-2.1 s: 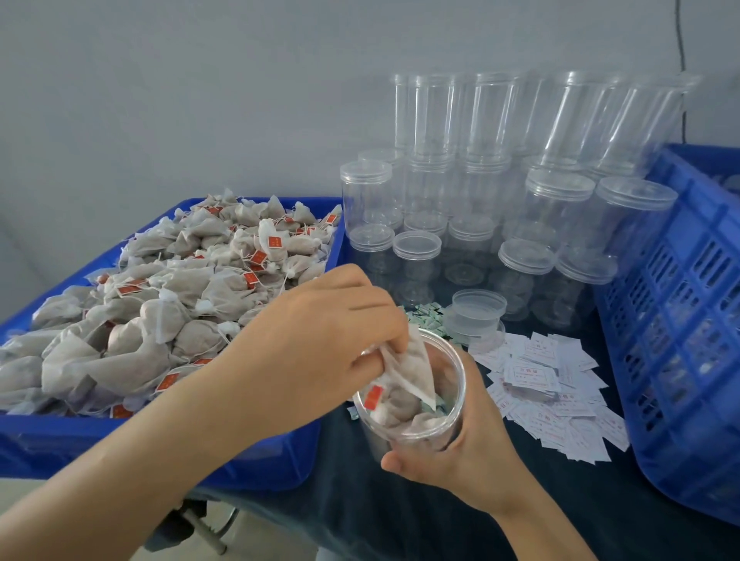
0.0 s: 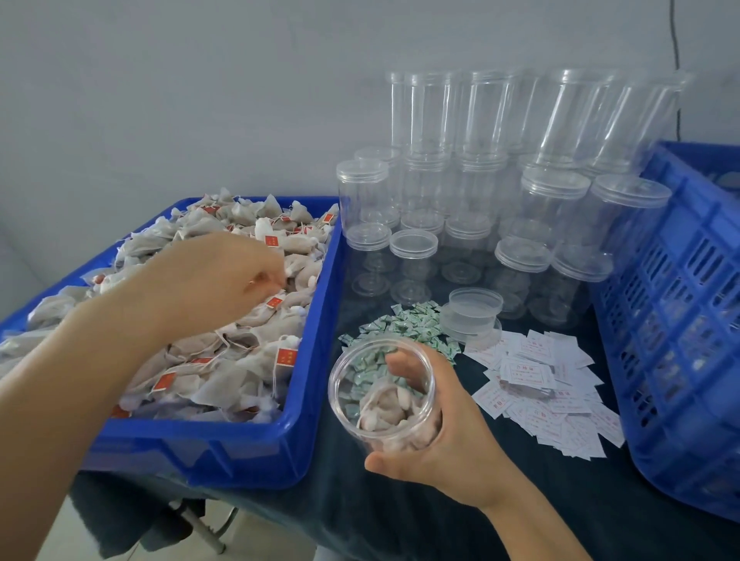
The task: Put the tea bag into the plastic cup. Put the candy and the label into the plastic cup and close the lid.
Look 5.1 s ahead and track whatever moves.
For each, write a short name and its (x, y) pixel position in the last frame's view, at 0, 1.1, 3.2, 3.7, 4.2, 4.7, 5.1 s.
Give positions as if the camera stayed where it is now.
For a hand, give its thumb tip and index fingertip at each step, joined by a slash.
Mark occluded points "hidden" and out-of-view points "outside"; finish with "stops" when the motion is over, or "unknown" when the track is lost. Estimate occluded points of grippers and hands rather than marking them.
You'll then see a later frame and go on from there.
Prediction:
clear plastic cup: (387, 399) (342, 406) (406, 404) (417, 415) (497, 416) (528, 427) (535, 429)
white tea bag with red tag: (388, 408) (344, 416) hidden hidden hidden hidden hidden
white tea bag with red tag: hidden hidden hidden (416, 424) (497, 416) (531, 429) (539, 430)
left hand: (275, 277)/(280, 286) (165, 267)/(178, 258) (411, 376)/(408, 384) (430, 378)/(439, 393) (416, 341)/(421, 344) (435, 372)/(437, 362) (447, 375)/(437, 375)
right hand: (363, 474)/(386, 351) (318, 486)/(338, 359) (370, 464)/(389, 353) (387, 472)/(407, 361) (462, 479)/(489, 380) (505, 496)/(527, 385) (516, 496)/(531, 384)

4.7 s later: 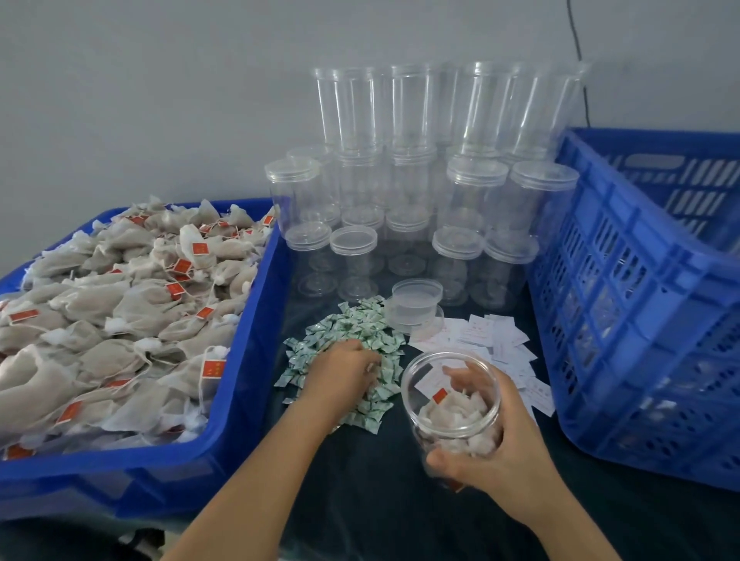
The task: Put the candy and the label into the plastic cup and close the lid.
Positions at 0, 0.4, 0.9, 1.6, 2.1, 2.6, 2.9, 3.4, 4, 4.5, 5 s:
clear plastic cup: (452, 411) (459, 411) (455, 419) (484, 419) (495, 422) (520, 426) (515, 427) (519, 428) (523, 413) (535, 409) (528, 413)
white tea bag with red tag: (456, 412) (462, 412) (453, 427) (480, 423) (498, 420) (522, 425) (516, 425) (522, 426) (520, 408) hidden hidden
green wrapped candy: hidden (380, 374) (471, 401) (486, 413) (501, 436) (526, 441) (519, 439) (524, 440) (524, 422) hidden hidden
white paper label: hidden hidden hidden hidden hidden hidden (465, 359) (466, 355) (527, 372) (538, 393) (541, 411)
left hand: (379, 366)/(381, 356) (390, 368)/(381, 369) (461, 393)/(465, 395) (472, 396)/(481, 396) (469, 320)/(466, 307) (474, 365)/(468, 365) (468, 366)/(466, 364) (461, 345)/(461, 349) (510, 361)/(515, 356) (492, 412)/(499, 408) (548, 407)/(522, 417)
right hand: (432, 480)/(451, 369) (441, 479)/(456, 368) (415, 464)/(435, 374) (437, 468)/(464, 368) (470, 487)/(493, 378) (495, 496)/(514, 391) (488, 494)/(508, 386) (489, 493)/(516, 385) (489, 478)/(514, 370) (484, 460)/(520, 355) (478, 475)/(505, 361)

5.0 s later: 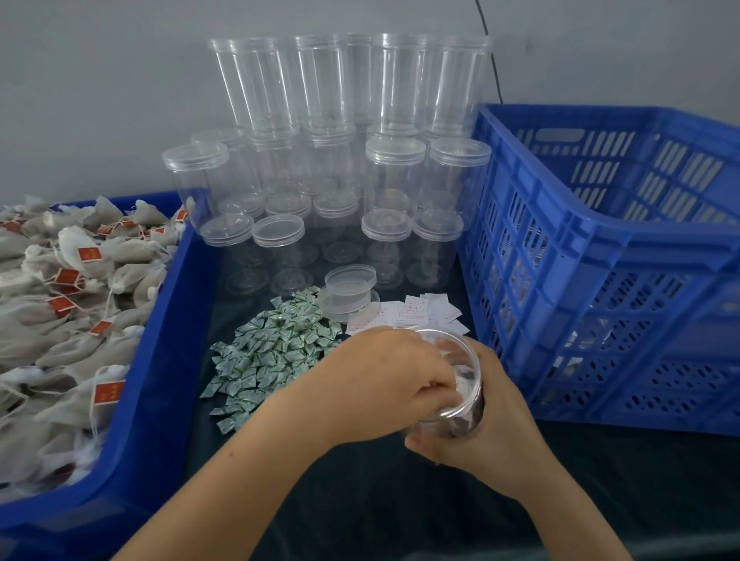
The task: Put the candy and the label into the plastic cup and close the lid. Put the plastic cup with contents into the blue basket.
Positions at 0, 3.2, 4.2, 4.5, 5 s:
clear plastic cup: (393, 184) (393, 184) (381, 178) (350, 162) (304, 316)
clear plastic lid: (395, 148) (395, 148) (383, 139) (346, 116) (309, 285)
left hand: (466, 382)/(445, 394) (327, 282)/(321, 269) (290, 293)/(286, 278) (304, 271)/(291, 244) (335, 372)/(273, 293)
right hand: (406, 459)/(429, 341) (520, 206)/(527, 211) (354, 160)/(398, 151) (321, 133)/(379, 88) (274, 258)/(310, 283)

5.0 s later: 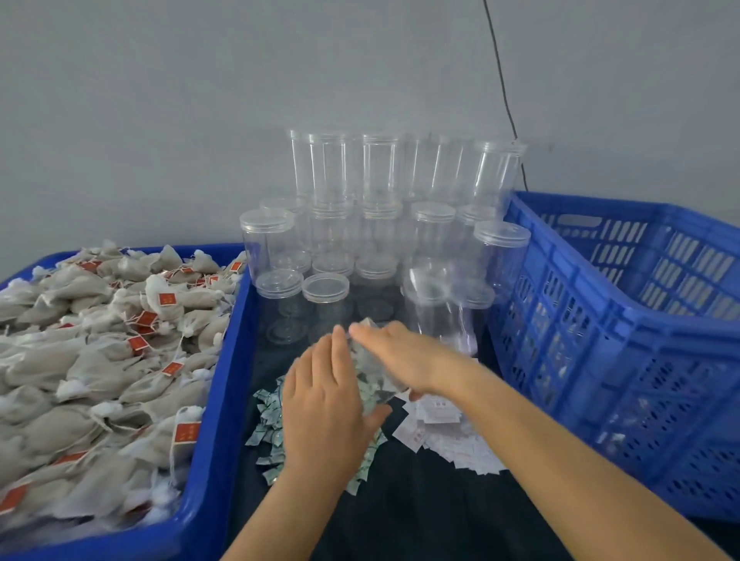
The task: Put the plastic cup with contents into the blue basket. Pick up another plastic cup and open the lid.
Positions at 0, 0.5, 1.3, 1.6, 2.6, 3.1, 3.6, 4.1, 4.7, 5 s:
clear plastic cup: (368, 372) (362, 397) (366, 401) (357, 404) (358, 404) (326, 379) (307, 370) (299, 365) (250, 347) (114, 365)
clear plastic lid: (376, 345) (386, 377) (388, 381) (378, 378) (375, 358) (371, 265) (370, 322) (365, 328) (357, 327) (357, 327)
left hand: (387, 429)/(336, 348) (390, 447)/(357, 377) (394, 431)/(353, 355) (394, 430)/(344, 352) (404, 415)/(361, 341) (354, 399)/(324, 343) (338, 385)/(291, 336) (335, 373)/(292, 332) (320, 368)/(243, 309) (215, 380)/(110, 313)
right hand: (347, 318)/(364, 340) (369, 386)/(372, 373) (353, 356)/(370, 369) (404, 424)/(331, 347) (404, 386)/(324, 365) (369, 293)/(363, 249) (351, 324)/(382, 312) (351, 333)/(383, 329) (291, 290)/(296, 297) (200, 336)/(219, 337)

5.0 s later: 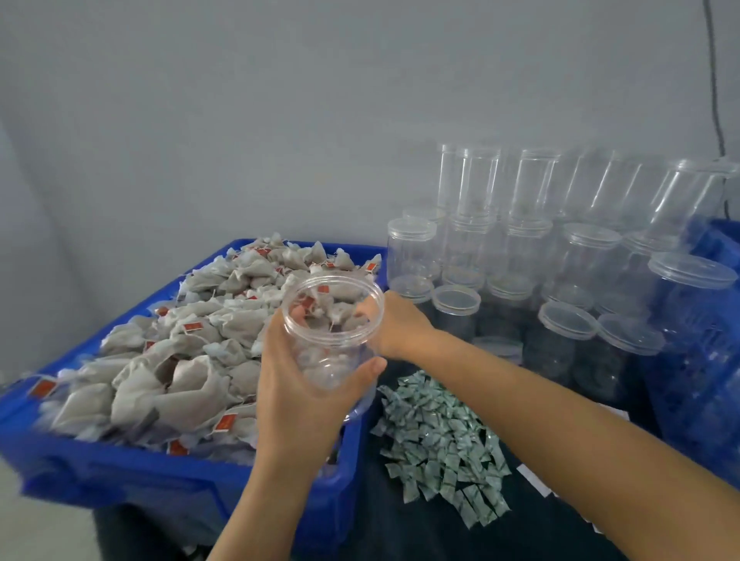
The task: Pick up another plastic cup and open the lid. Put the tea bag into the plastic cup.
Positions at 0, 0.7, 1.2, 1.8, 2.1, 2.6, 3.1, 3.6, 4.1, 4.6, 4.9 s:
clear plastic cup: (334, 341) (318, 341) (318, 342) (319, 349) (320, 351) (331, 352) (334, 353) (331, 348) stops
white tea bag with red tag: hidden hidden (321, 225) (312, 340) (319, 358) (330, 385) (329, 380) (325, 377) stops
left hand: (392, 371)/(314, 297) (361, 378)/(293, 306) (360, 377)/(290, 305) (362, 377)/(289, 308) (368, 377)/(295, 306) (368, 391)/(308, 314) (376, 392)/(312, 313) (373, 388)/(308, 311) stops
right hand: (351, 327)/(365, 331) (357, 309)/(364, 313) (323, 217)/(329, 218) (290, 328)/(311, 328) (308, 339)/(310, 346) (316, 347)/(311, 347) (330, 342)/(322, 358) (336, 299)/(335, 288) (310, 314)/(305, 297) (322, 289)/(322, 281) (321, 277)/(328, 256)

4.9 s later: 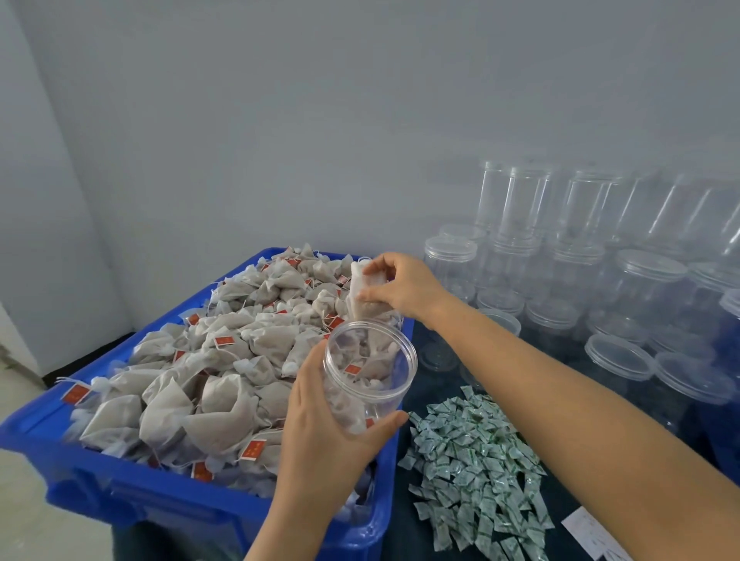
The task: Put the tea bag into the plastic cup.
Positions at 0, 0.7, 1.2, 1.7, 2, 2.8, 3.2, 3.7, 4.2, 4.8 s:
white tea bag with red tag: (369, 290) (351, 312) (369, 349) (365, 403) (364, 407) (362, 391) stops
white tea bag with red tag: hidden hidden hidden hidden hidden hidden hidden hidden (375, 314) (364, 254)
right hand: (355, 296)/(363, 275) (351, 312)/(348, 295) (374, 338)/(389, 337) (358, 383)/(359, 393) (349, 398)/(358, 409) (366, 304)/(363, 309) (371, 333)/(374, 332) (370, 342)/(375, 338) (362, 319)/(379, 315) (352, 244)/(374, 237)

